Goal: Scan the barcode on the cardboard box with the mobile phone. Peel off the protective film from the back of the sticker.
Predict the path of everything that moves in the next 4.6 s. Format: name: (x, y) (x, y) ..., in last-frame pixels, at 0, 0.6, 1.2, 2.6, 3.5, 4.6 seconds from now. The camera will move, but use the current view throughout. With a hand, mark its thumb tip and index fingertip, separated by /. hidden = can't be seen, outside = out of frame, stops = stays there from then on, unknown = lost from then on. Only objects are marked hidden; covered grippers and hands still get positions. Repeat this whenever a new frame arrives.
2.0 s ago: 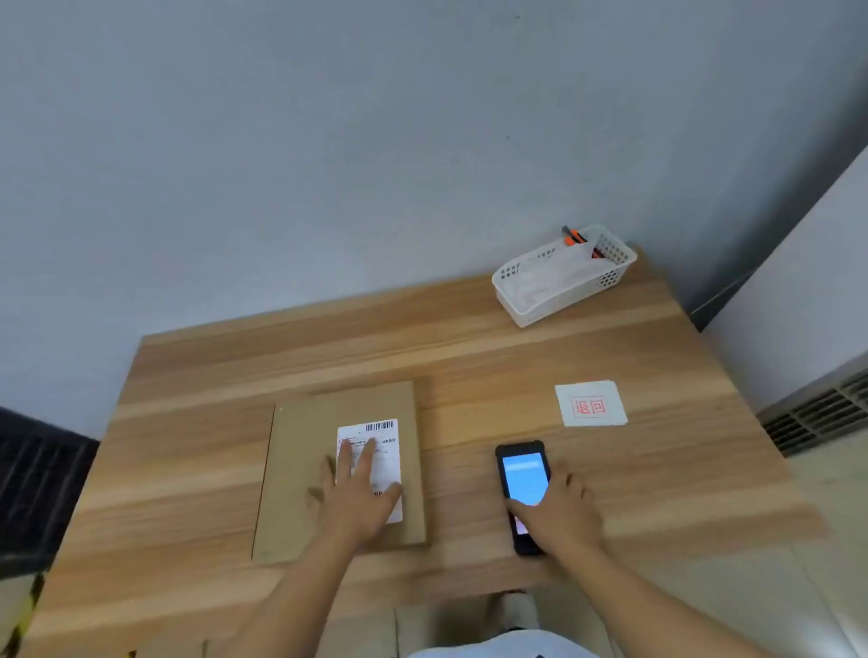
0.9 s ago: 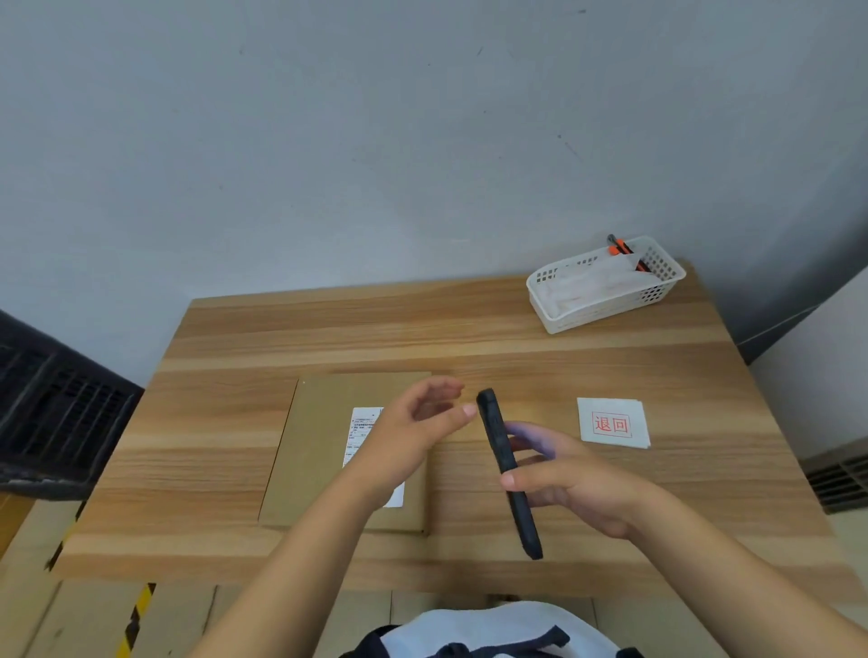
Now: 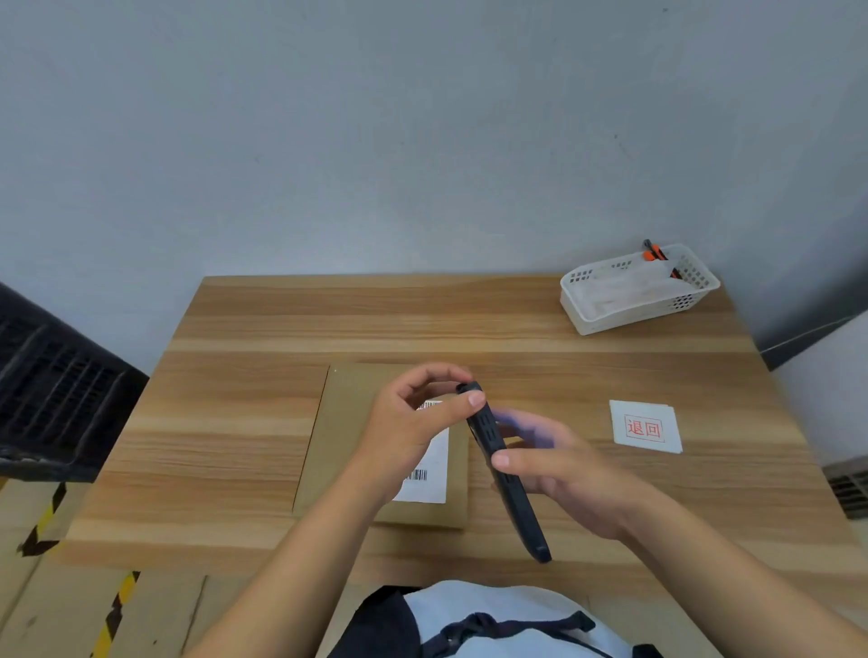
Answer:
black mobile phone: (505, 471) (469, 467) (497, 551) (543, 558) (571, 505) (565, 521)
left hand: (481, 402)/(472, 385) (391, 427)/(393, 387) (377, 498)/(400, 422) (385, 494)/(407, 420) (436, 495)/(456, 421) (431, 491)/(453, 423)
right hand: (492, 457)/(465, 413) (415, 471)/(431, 411) (424, 552)/(464, 518) (470, 545)/(513, 526) (539, 490)/(601, 483) (618, 425)/(689, 418)

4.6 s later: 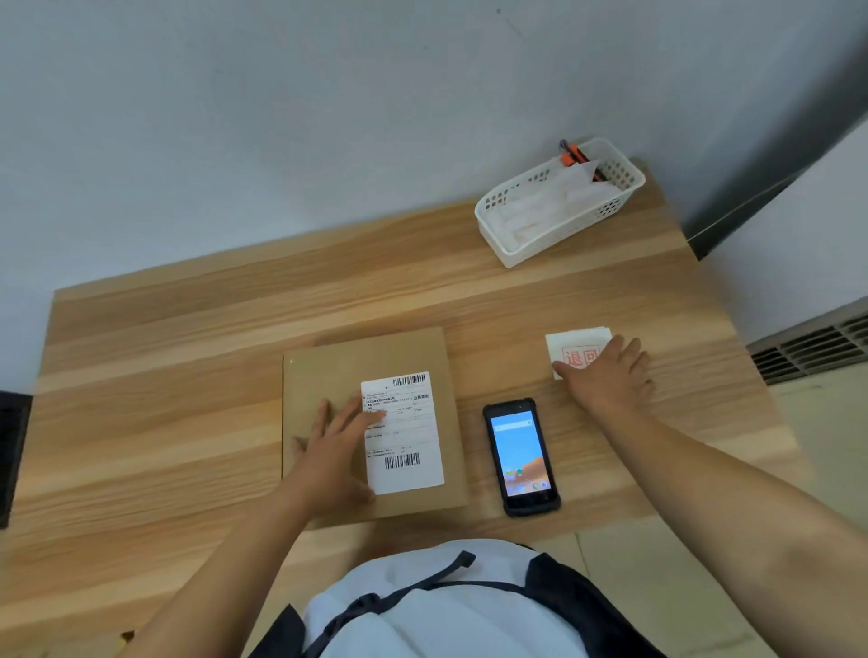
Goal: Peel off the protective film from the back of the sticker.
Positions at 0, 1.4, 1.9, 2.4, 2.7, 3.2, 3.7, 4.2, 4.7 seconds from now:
white sticker with red characters: (580, 354) (476, 372) (324, 383) (199, 440) (167, 462) (157, 471) (192, 460) (169, 478) (182, 459)
left hand: (367, 493)/(379, 410) (404, 396)/(397, 361) (293, 391)/(260, 399) (140, 444)/(128, 428) (110, 465)/(104, 444) (105, 468)/(81, 458) (154, 449)/(149, 417) (154, 519)/(148, 500) (154, 518)/(149, 514)
right hand: (556, 364)/(625, 339) (455, 389)/(483, 344) (334, 433)/(396, 335) (235, 463)/(257, 439) (221, 483)/(219, 477) (224, 490)/(204, 502) (229, 487)/(205, 502) (161, 517)/(158, 514) (182, 507)/(162, 515)

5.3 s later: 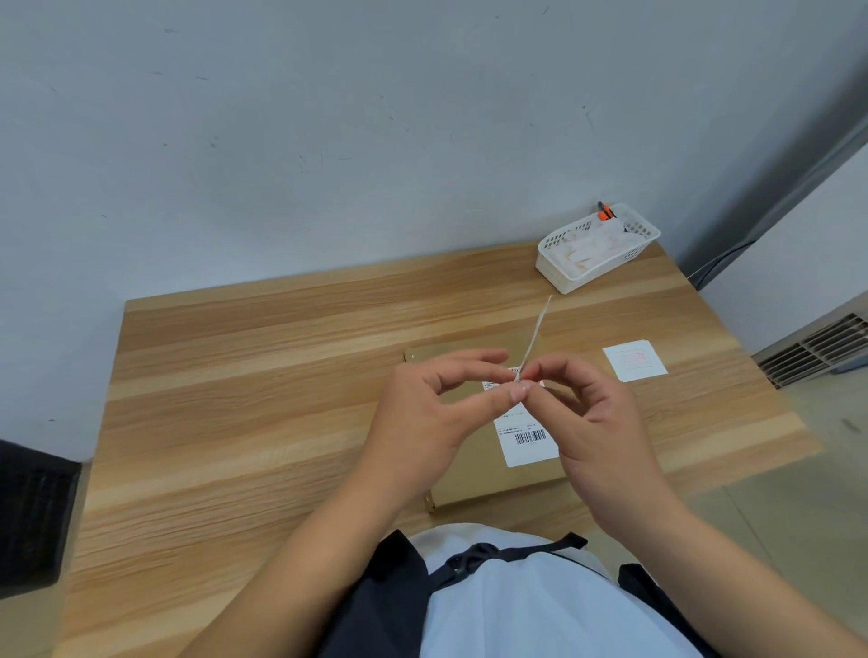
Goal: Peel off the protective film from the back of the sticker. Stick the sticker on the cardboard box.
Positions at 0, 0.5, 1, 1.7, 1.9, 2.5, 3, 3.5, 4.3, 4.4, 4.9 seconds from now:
white sticker with red characters: (533, 342) (532, 347) (539, 351) (590, 324) (569, 299) (600, 291) (604, 302) (626, 313) (597, 306) (595, 287) (536, 311)
translucent sticker backing film: hidden hidden hidden (627, 337) (653, 312) (663, 203) (662, 219) hidden hidden hidden hidden
left hand: (523, 390)/(517, 383) (504, 387)/(510, 387) (528, 388)/(538, 392) (553, 337)/(562, 337) (541, 321)/(553, 319) (581, 298)/(586, 294) (590, 309)/(594, 307) (607, 316)/(591, 311) (554, 340)/(545, 337) (569, 331)/(551, 333) (505, 334)/(503, 328)
right hand: (514, 383)/(514, 383) (508, 388)/(504, 389) (529, 386)/(530, 389) (663, 339)/(668, 338) (681, 324)/(678, 319) (666, 212)/(660, 213) (661, 223)/(650, 220) (638, 324)/(625, 319) (622, 310)/(616, 310) (623, 296)/(612, 297) (561, 323)/(552, 320)

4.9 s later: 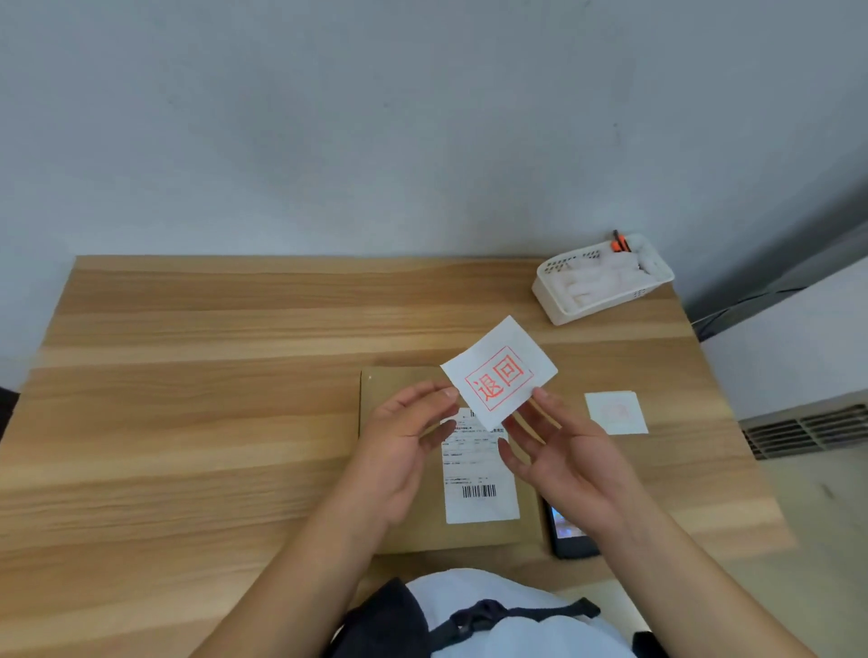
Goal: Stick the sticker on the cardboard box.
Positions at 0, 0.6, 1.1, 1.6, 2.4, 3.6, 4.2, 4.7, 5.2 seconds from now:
white sticker with red characters: (499, 374) (448, 423) (475, 458) (428, 440) (404, 402) stops
left hand: (456, 396)/(457, 386) (433, 437)/(434, 433) (433, 451)/(439, 446) (391, 449)/(388, 441) (372, 396)/(354, 378) (367, 395)/(352, 373) (364, 392)/(359, 372) (371, 410)/(368, 370) (384, 405)/(377, 359)
right hand: (524, 395)/(515, 387) (502, 453)/(498, 433) (511, 452)/(503, 442) (465, 434)/(467, 432) (435, 405)/(443, 392) (436, 398)/(443, 384) (440, 398)/(449, 368) (431, 409)/(430, 371) (428, 406)/(432, 366)

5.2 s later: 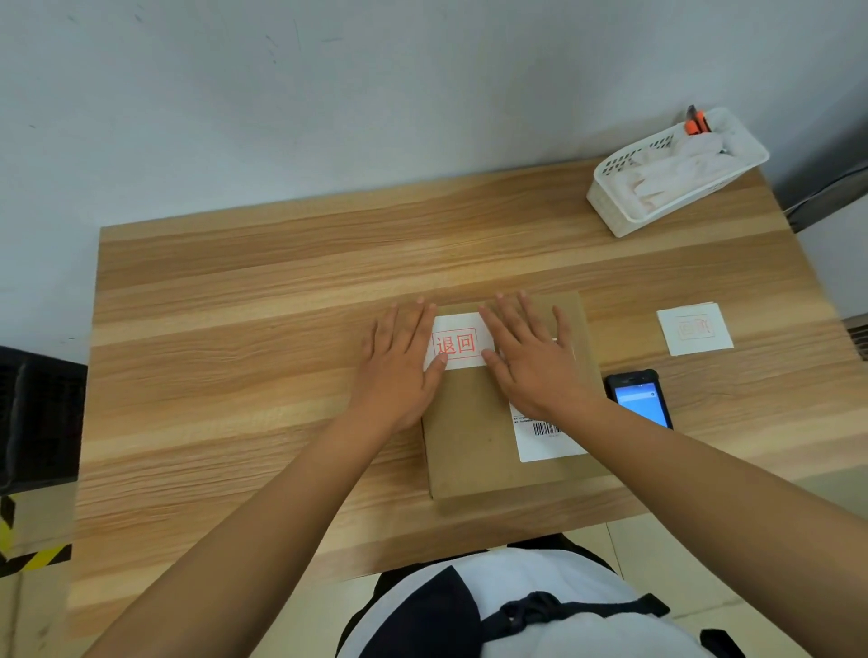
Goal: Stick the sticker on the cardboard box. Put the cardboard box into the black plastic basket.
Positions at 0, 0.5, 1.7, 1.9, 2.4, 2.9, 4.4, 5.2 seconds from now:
cardboard box with shipping label: (513, 392) (513, 392) (513, 392) (513, 392) (513, 392) (518, 409) outside outside
white sticker with red characters: (457, 342) (457, 342) (457, 342) (457, 342) (457, 342) (461, 362) outside outside
left hand: (441, 350)/(425, 301) (441, 389)/(420, 335) (451, 435)/(427, 376) (445, 421)/(425, 370) (442, 431)/(411, 414) (474, 453)/(451, 429) outside outside
right hand: (488, 345)/(487, 301) (510, 374)/(503, 336) (504, 418)/(499, 368) (551, 384)/(546, 347) (614, 410)/(615, 371) (618, 408)/(604, 377) outside outside

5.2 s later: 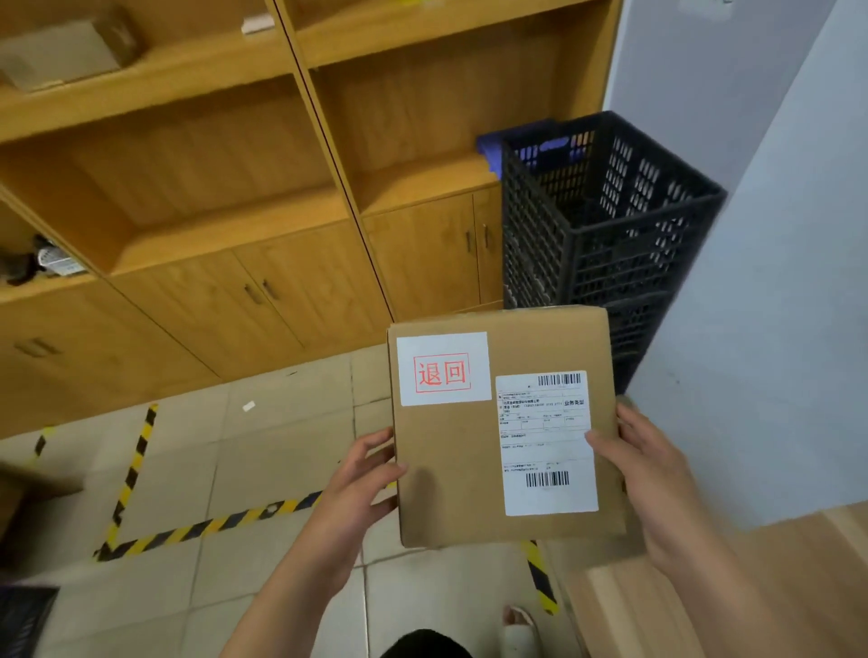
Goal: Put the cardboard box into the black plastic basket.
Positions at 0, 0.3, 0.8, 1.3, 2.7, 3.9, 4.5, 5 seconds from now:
cardboard box with shipping label: (505, 425) (463, 361) (375, 266) (415, 196) (591, 84) (585, 202) (583, 201) (567, 137)
white sticker with red characters: (443, 369) (410, 317) (340, 234) (391, 167) (598, 51) (598, 176) (595, 176) (578, 121)
left hand: (407, 467)/(406, 435) (374, 396)/(377, 362) (296, 280)/(307, 256) (347, 199)/(357, 182) (550, 78)/(565, 63) (582, 173)/(576, 190) (578, 173)/(576, 186) (564, 128)/(572, 130)
right hand: (588, 431)/(593, 403) (530, 354)/(529, 329) (443, 237)/(442, 243) (469, 183)/(472, 187) (620, 89)/(628, 85) (610, 211)/(600, 215) (614, 211)/(607, 225) (593, 140)/(590, 149)

